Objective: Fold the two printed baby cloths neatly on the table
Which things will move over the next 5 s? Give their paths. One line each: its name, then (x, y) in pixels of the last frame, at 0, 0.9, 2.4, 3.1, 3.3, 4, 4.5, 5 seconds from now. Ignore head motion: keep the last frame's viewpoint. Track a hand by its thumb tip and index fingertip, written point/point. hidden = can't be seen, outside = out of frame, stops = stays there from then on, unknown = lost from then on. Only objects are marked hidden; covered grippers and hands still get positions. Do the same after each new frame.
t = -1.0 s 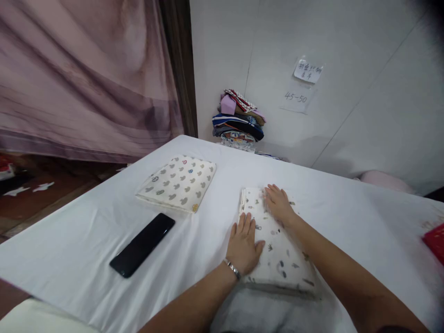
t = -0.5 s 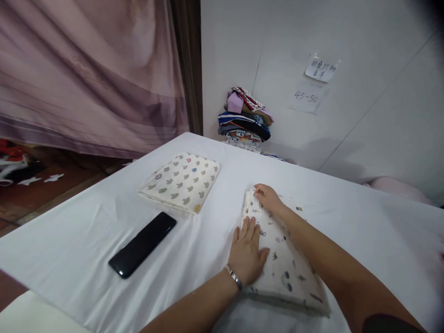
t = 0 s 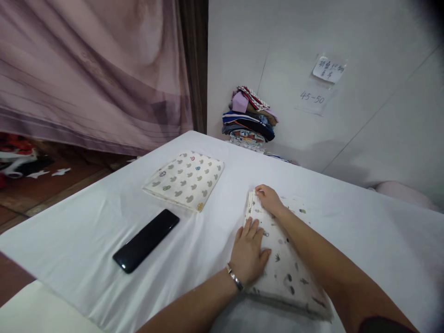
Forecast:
left hand: (268, 252)/(266, 232) (263, 244)/(264, 228) (258, 232)/(255, 215) (251, 224)/(254, 215) (251, 225)/(254, 216) (251, 233)/(254, 220) (252, 234)/(255, 220) (252, 234)/(255, 227)

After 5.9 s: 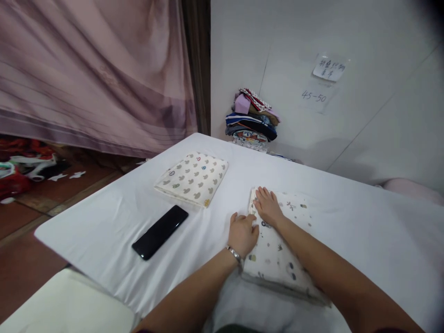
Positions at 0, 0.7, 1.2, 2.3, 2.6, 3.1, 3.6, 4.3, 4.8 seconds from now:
left hand: (256, 226)/(257, 220) (248, 217)/(250, 215) (254, 219)/(255, 217) stops
right hand: (255, 200)/(255, 191) (257, 222)/(258, 207) (259, 200)/(260, 204) (260, 202)/(259, 202) (260, 203)/(259, 202) (260, 204)/(258, 204) (257, 203)/(257, 204) (256, 213)/(254, 214) (259, 212)/(254, 212)

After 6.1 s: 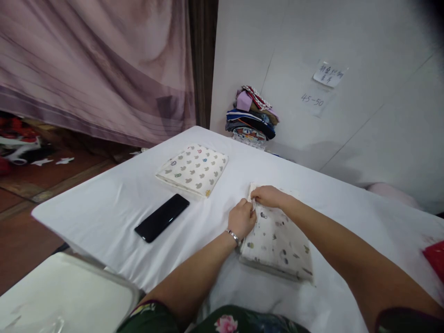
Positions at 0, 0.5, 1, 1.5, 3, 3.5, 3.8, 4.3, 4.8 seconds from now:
right hand: (256, 200)/(252, 202) (259, 200)/(256, 202) (257, 199)/(252, 198) (256, 197)/(255, 197) (256, 189)/(255, 189) (257, 188)/(256, 184) (257, 188)/(260, 187) (255, 188)/(254, 186) (257, 183)/(257, 185)

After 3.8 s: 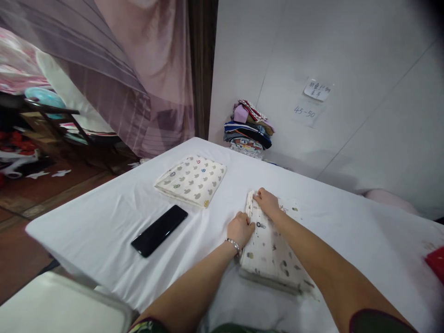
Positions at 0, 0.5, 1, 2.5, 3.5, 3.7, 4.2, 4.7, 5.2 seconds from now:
right hand: (256, 197)/(258, 196) (254, 197)/(252, 196) (256, 192)/(255, 194) (255, 192)/(254, 194) (253, 191)/(253, 192) (254, 191)/(252, 190) (248, 203)/(250, 193) (267, 208)/(270, 198) (276, 244)/(279, 228)

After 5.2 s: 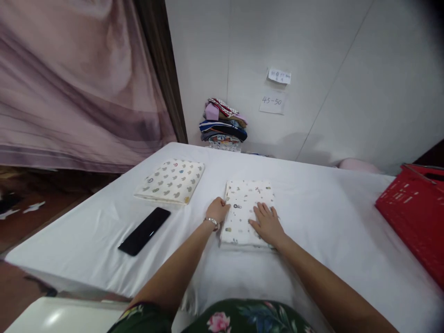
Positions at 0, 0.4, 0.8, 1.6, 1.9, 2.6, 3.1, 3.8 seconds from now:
white baby cloth with small colorful prints: (250, 213) (250, 213) (250, 213) (250, 213) (250, 213) (253, 215) (253, 214) (259, 212)
left hand: (229, 205)/(226, 205) (249, 215)/(244, 203) (237, 225)/(237, 215) (227, 245)/(234, 238) (227, 250)/(233, 239) (228, 213)/(222, 208) (234, 203)/(230, 210) (239, 207)/(239, 210)
right hand: (251, 221)/(254, 208) (251, 222)/(253, 209) (273, 230)/(268, 216) (283, 249)/(275, 238) (283, 252)/(276, 239) (278, 212)/(282, 207) (268, 205)/(267, 207) (275, 202)/(275, 197)

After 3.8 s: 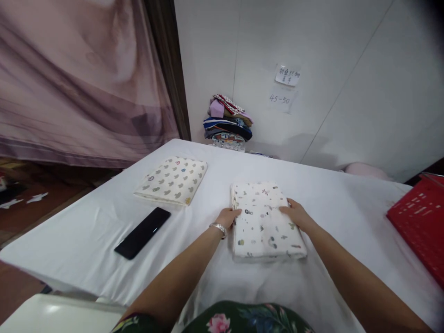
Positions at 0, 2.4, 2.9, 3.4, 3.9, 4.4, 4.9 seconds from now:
white baby cloth with small colorful prints: (264, 217) outside hidden hidden hidden hidden hidden
right hand: (281, 207)/(281, 201) outside unknown

